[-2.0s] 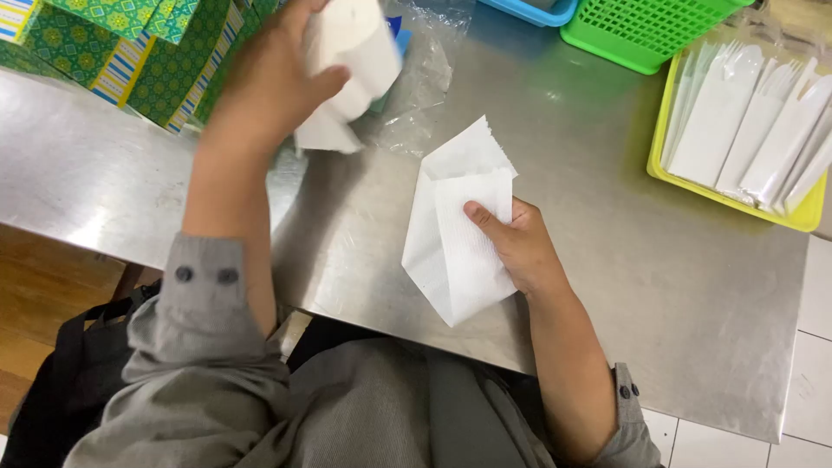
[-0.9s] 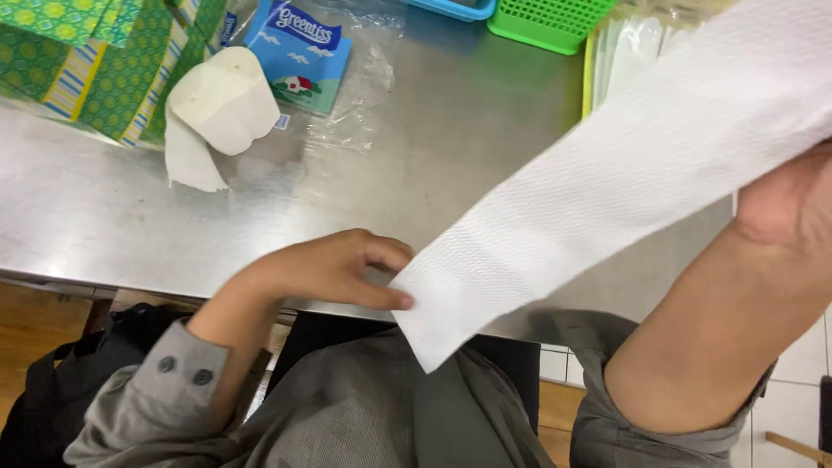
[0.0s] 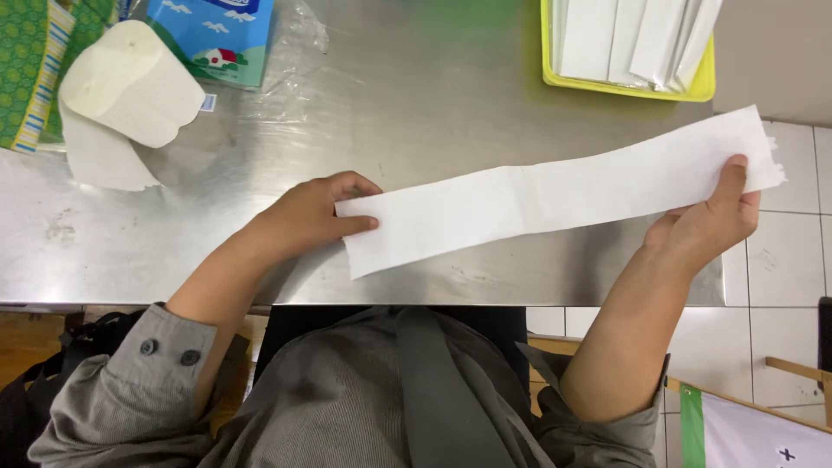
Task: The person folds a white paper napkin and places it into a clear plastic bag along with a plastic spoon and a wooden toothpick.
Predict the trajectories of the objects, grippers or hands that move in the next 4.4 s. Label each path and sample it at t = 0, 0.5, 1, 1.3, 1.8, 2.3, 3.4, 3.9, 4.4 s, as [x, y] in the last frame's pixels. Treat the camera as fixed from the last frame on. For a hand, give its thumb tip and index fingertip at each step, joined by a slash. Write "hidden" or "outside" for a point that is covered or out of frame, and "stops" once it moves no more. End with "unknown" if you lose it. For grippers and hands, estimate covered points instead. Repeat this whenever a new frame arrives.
white paper napkin: [556, 196] [466, 205] [419, 222] [419, 222] [446, 222] [450, 218] [441, 214] [445, 216] [358, 225]
left hand: [370, 225]/[379, 202] [361, 187]/[411, 178] [359, 221]/[368, 218] [363, 223]/[371, 219] [358, 229]/[370, 212] [359, 225]/[353, 181] [487, 257]/[466, 194] [389, 245]/[351, 189] [322, 254]/[311, 191]
right hand: [736, 157]/[735, 143] [456, 223]/[458, 176] [543, 197]/[540, 183] [477, 205]/[524, 188] [528, 196]/[528, 194] [538, 194]/[541, 201] [527, 192]/[535, 198] [538, 191]/[542, 197] [364, 204]/[370, 180]

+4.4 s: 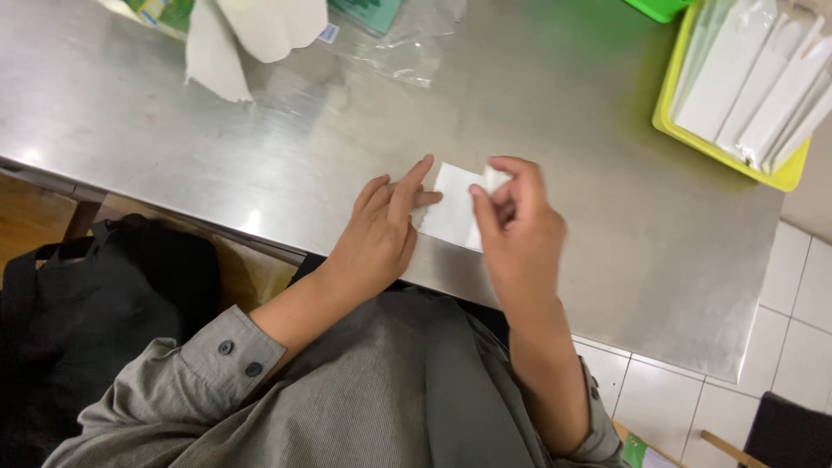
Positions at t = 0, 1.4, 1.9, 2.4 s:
left hand: [404, 224]/[426, 159] [424, 195]/[417, 117] [451, 215]/[485, 177] [439, 223]/[443, 167]
right hand: [479, 190]/[495, 169] [494, 215]/[487, 211] [492, 219]/[488, 213] [504, 235]/[514, 210]

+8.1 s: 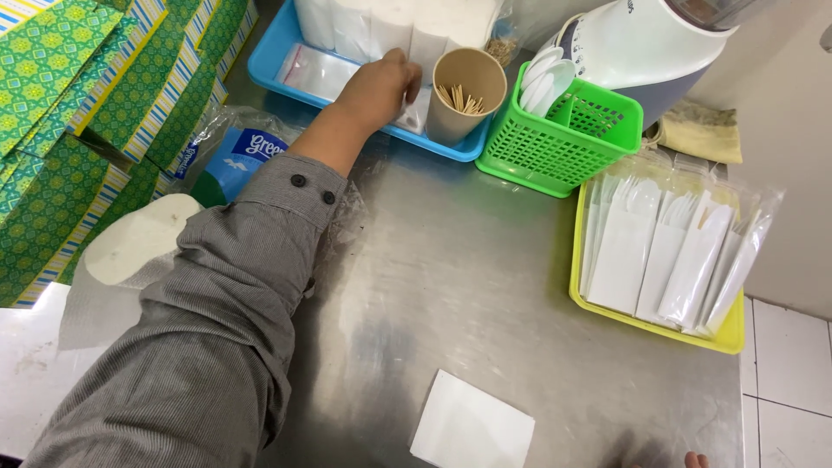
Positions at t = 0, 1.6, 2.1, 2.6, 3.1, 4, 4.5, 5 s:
small clear plastic bag: hidden hidden hidden hidden [423, 9] [434, 445] [421, 424] [425, 370]
left hand: [393, 96]/[405, 99] [418, 68]/[414, 71] [428, 124]/[426, 80] [419, 60]/[418, 68] outside outside/[428, 396] [425, 426]/[426, 410] [440, 363]/[434, 349]

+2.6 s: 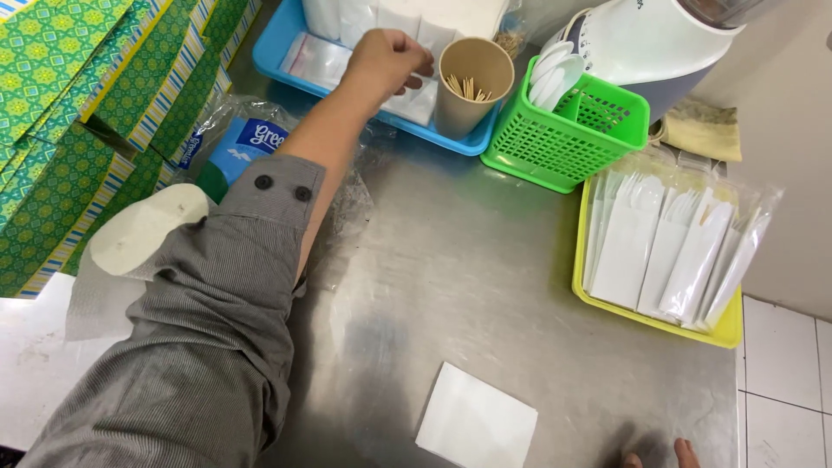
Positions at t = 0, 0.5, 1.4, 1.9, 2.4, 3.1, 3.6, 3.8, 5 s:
small clear plastic bag: hidden [435, 1] [442, 423] [429, 406] [432, 357] [409, 369] [450, 354] [445, 326] [406, 319]
left hand: [427, 53]/[425, 62] outside outside/[437, 390] [431, 418]/[433, 404] [446, 357]/[440, 343] [454, 373]/[466, 349] [417, 359]/[431, 339] [412, 346]/[416, 327] [449, 427]/[466, 338]

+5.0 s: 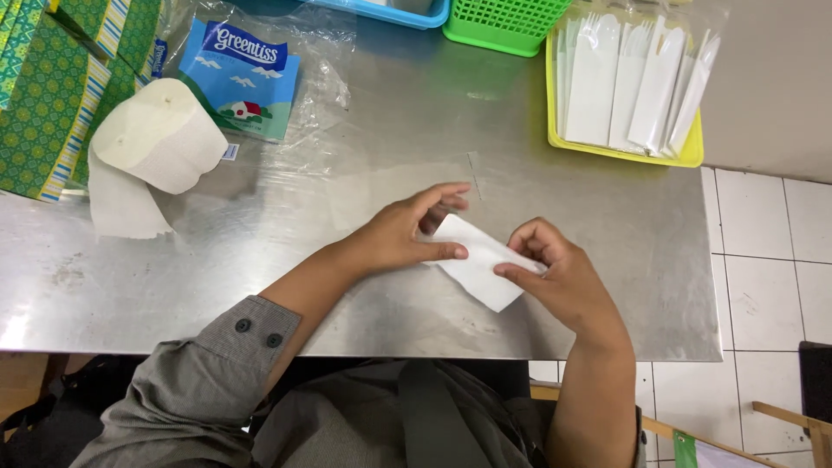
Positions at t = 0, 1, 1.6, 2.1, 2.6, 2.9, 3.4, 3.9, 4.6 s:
white paper napkin: [484, 263] [474, 276] [471, 304] [467, 313] [469, 314] [474, 312] [474, 283] [478, 287] [453, 303]
left hand: [464, 255]/[466, 187] [446, 314]/[454, 306] [446, 350]/[464, 306] [428, 329]/[453, 307] [424, 322]/[435, 317] [429, 314]/[431, 294] [427, 287]/[427, 279] [420, 275]/[434, 269] [357, 298]/[373, 300]
right hand: [499, 272]/[510, 252] [510, 307]/[497, 295] [505, 333]/[497, 328] [515, 332]/[511, 319] [509, 331]/[504, 319] [516, 317]/[517, 309] [506, 305]/[516, 286] [504, 308]/[509, 306] [548, 321]/[533, 328]

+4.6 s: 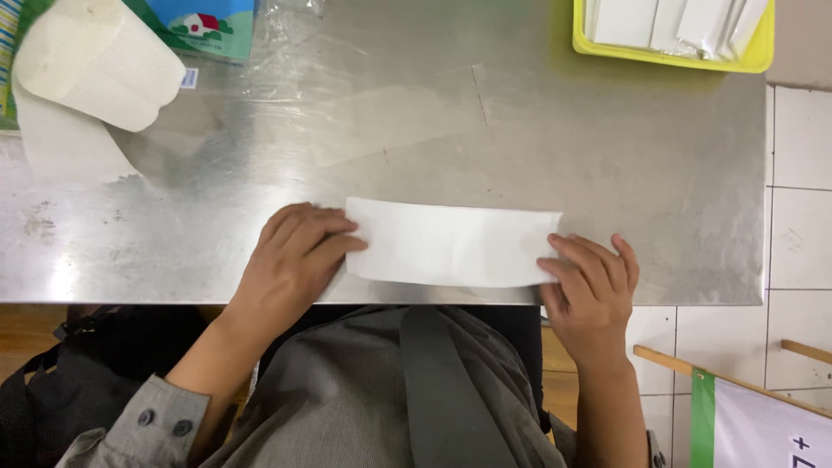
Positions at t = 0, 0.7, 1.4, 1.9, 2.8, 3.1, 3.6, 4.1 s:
white paper napkin: [452, 243] [467, 259] [452, 220] [453, 227] [458, 238] [463, 258] [467, 265] [475, 255]
left hand: [342, 239]/[358, 242] [438, 328]/[455, 279] [425, 312]/[430, 266] [455, 321]/[466, 268] [440, 324]/[459, 283] [434, 313]/[440, 285] [424, 287]/[435, 274] [428, 272]/[432, 240]
right hand: [561, 261]/[543, 269] [502, 343]/[490, 340] [447, 181]/[437, 169] [463, 186]/[450, 171] [507, 213]/[501, 205] [471, 294]/[483, 257] [469, 304]/[475, 273] [504, 271]/[505, 256]

